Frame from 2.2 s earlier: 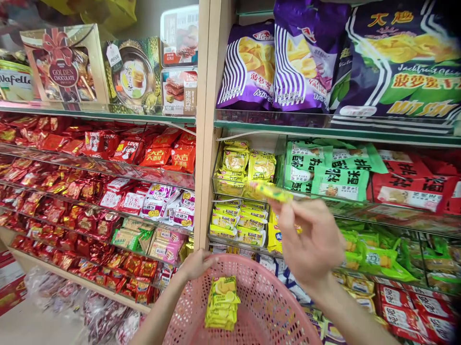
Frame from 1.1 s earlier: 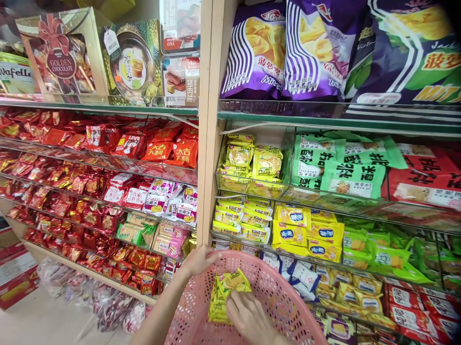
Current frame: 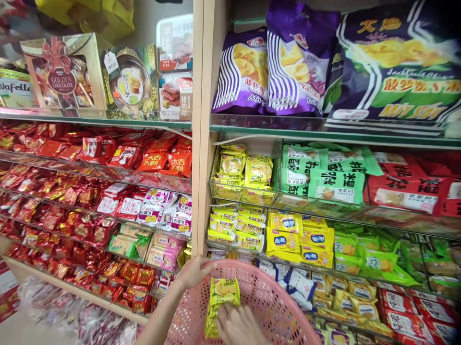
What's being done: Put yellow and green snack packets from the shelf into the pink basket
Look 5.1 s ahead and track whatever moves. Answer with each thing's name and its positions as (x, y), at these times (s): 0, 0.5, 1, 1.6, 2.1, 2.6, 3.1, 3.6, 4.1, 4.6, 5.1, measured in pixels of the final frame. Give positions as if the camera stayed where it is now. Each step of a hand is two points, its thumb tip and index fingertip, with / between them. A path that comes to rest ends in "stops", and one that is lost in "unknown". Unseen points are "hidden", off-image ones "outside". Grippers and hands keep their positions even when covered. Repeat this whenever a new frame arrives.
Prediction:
pink plastic basket: (242, 311) (239, 299) (237, 289) (237, 286) (237, 288) (237, 290) (235, 306) (240, 319) (241, 324) (243, 330) (242, 329)
yellow snack packet: hidden hidden hidden hidden (237, 148) (247, 154) (239, 246) (229, 282) (240, 282) outside (262, 321)
right hand: (223, 320)/(221, 318) (221, 243)/(219, 249) (246, 153)/(245, 153) (247, 148)/(243, 149) (244, 147)/(249, 148) (259, 161)/(266, 165) (261, 259)/(264, 267) (249, 295)/(251, 306) (257, 288)/(260, 297) outside (272, 301)/(274, 305)

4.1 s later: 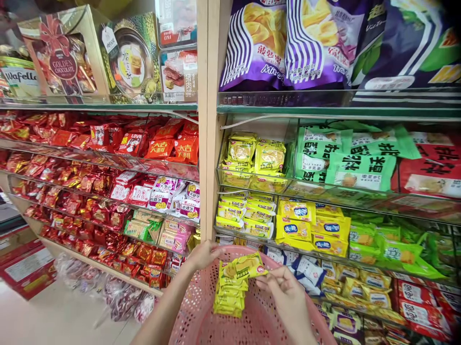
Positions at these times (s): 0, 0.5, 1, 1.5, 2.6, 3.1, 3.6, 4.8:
yellow snack packet: (249, 266) (261, 343) (269, 302) (254, 274) (241, 261) (232, 274) (229, 275) (230, 267)
left hand: (225, 249)/(216, 259) (225, 249)/(216, 259) (225, 249)/(216, 259) (222, 252)/(216, 259) (231, 266)/(218, 260) (221, 263)/(217, 255) (216, 264)/(216, 256) (220, 262)/(216, 259)
right hand: (265, 273)/(268, 281) (285, 336)/(274, 331) (280, 285)/(282, 289) (257, 256)/(259, 264) (239, 248)/(241, 243) (221, 257)/(220, 249) (217, 258)/(217, 253) (229, 287)/(226, 250)

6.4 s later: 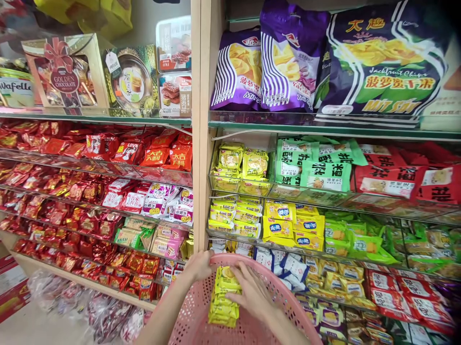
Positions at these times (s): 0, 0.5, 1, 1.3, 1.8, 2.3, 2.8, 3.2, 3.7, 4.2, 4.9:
pink plastic basket: (241, 307) (255, 310) (261, 291) (263, 298) (288, 297) (300, 288) (294, 282) stops
yellow snack packet: (228, 276) (243, 285) (251, 288) (255, 288) (277, 284) (301, 274) stops
green snack packet: (326, 176) (326, 176) (326, 176) (326, 176) (326, 176) (326, 176) (323, 171) (320, 172) (326, 173) (333, 169) (332, 168)
left hand: (216, 266)/(213, 261) (231, 274)/(228, 269) (242, 272)/(239, 272) (256, 275)/(243, 271) (275, 271)/(258, 270) (273, 268)/(260, 269) (274, 261)/(258, 267) (276, 261)/(259, 266) (274, 260)/(258, 265) stops
right hand: (230, 297)/(229, 271) (244, 300)/(242, 280) (250, 305)/(251, 283) (256, 310)/(256, 280) (278, 303)/(274, 272) (361, 203)/(337, 196) (318, 173)/(312, 156) (319, 180)/(313, 161) (323, 177)/(328, 167) (322, 167)/(328, 164) (336, 169)/(335, 165)

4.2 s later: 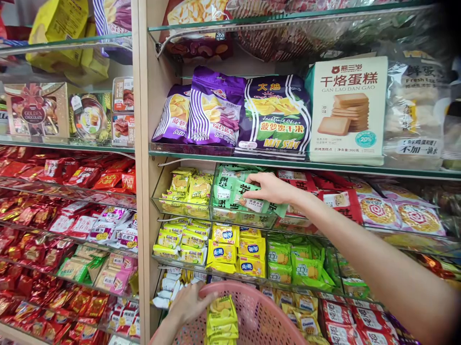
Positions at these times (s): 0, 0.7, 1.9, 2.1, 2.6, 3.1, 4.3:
pink plastic basket: (238, 319) (237, 318) (235, 322) (237, 317) (240, 335) (238, 337) hidden
green snack packet: (258, 198) (254, 198) (257, 197) (257, 197) (259, 208) (257, 204) (251, 202)
right hand: (245, 196)/(251, 193) (251, 199)/(254, 195) (254, 202)/(262, 196) (253, 205)/(262, 199) (260, 215)/(268, 210) (257, 212)/(265, 207) (250, 207)/(261, 202)

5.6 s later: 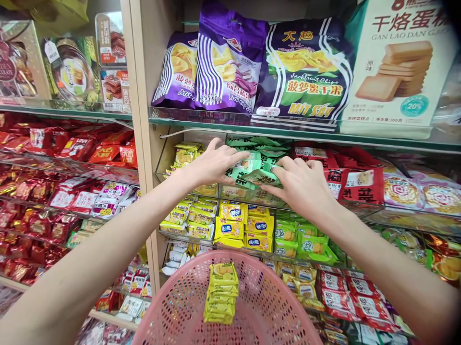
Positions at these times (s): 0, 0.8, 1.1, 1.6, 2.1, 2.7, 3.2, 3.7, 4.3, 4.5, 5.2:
green snack packet: (265, 175) (274, 181) (286, 214) (272, 241) (265, 269) (261, 306) (251, 337) outside outside outside outside
green snack packet: (243, 169) (239, 168) (229, 246) outside outside outside outside outside outside outside outside
left hand: (235, 179)/(249, 155) (225, 180)/(236, 147) (223, 268)/(232, 220) outside outside/(232, 325) outside/(203, 328) outside/(199, 315) (201, 323)/(198, 318) (227, 334)/outside (222, 321)/(215, 335) (195, 313)/(194, 327)
right hand: (264, 182)/(276, 177) (272, 187)/(282, 181) (283, 225)/(289, 213) (270, 254)/(274, 242) (261, 279)/(261, 268) (257, 311)/(252, 303) outside/(251, 344) outside outside outside (217, 335)/outside

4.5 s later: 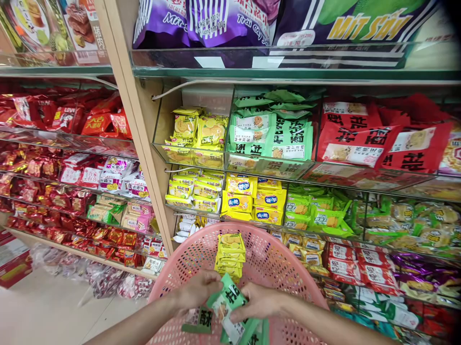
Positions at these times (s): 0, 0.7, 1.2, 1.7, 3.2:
green snack packet: (236, 311) (231, 316) (209, 308) (201, 302) (198, 302)
green snack packet: (199, 316) (197, 307) (184, 314) (184, 314) hidden
left hand: (228, 284)/(222, 293) (204, 274)/(203, 285) (203, 263)/(206, 269) (173, 245)/(176, 241) (170, 245)/(171, 241)
right hand: (233, 327)/(227, 318) (224, 294)/(228, 304) (211, 293)/(212, 292) (202, 286)/(201, 287) (196, 299)/(197, 298)

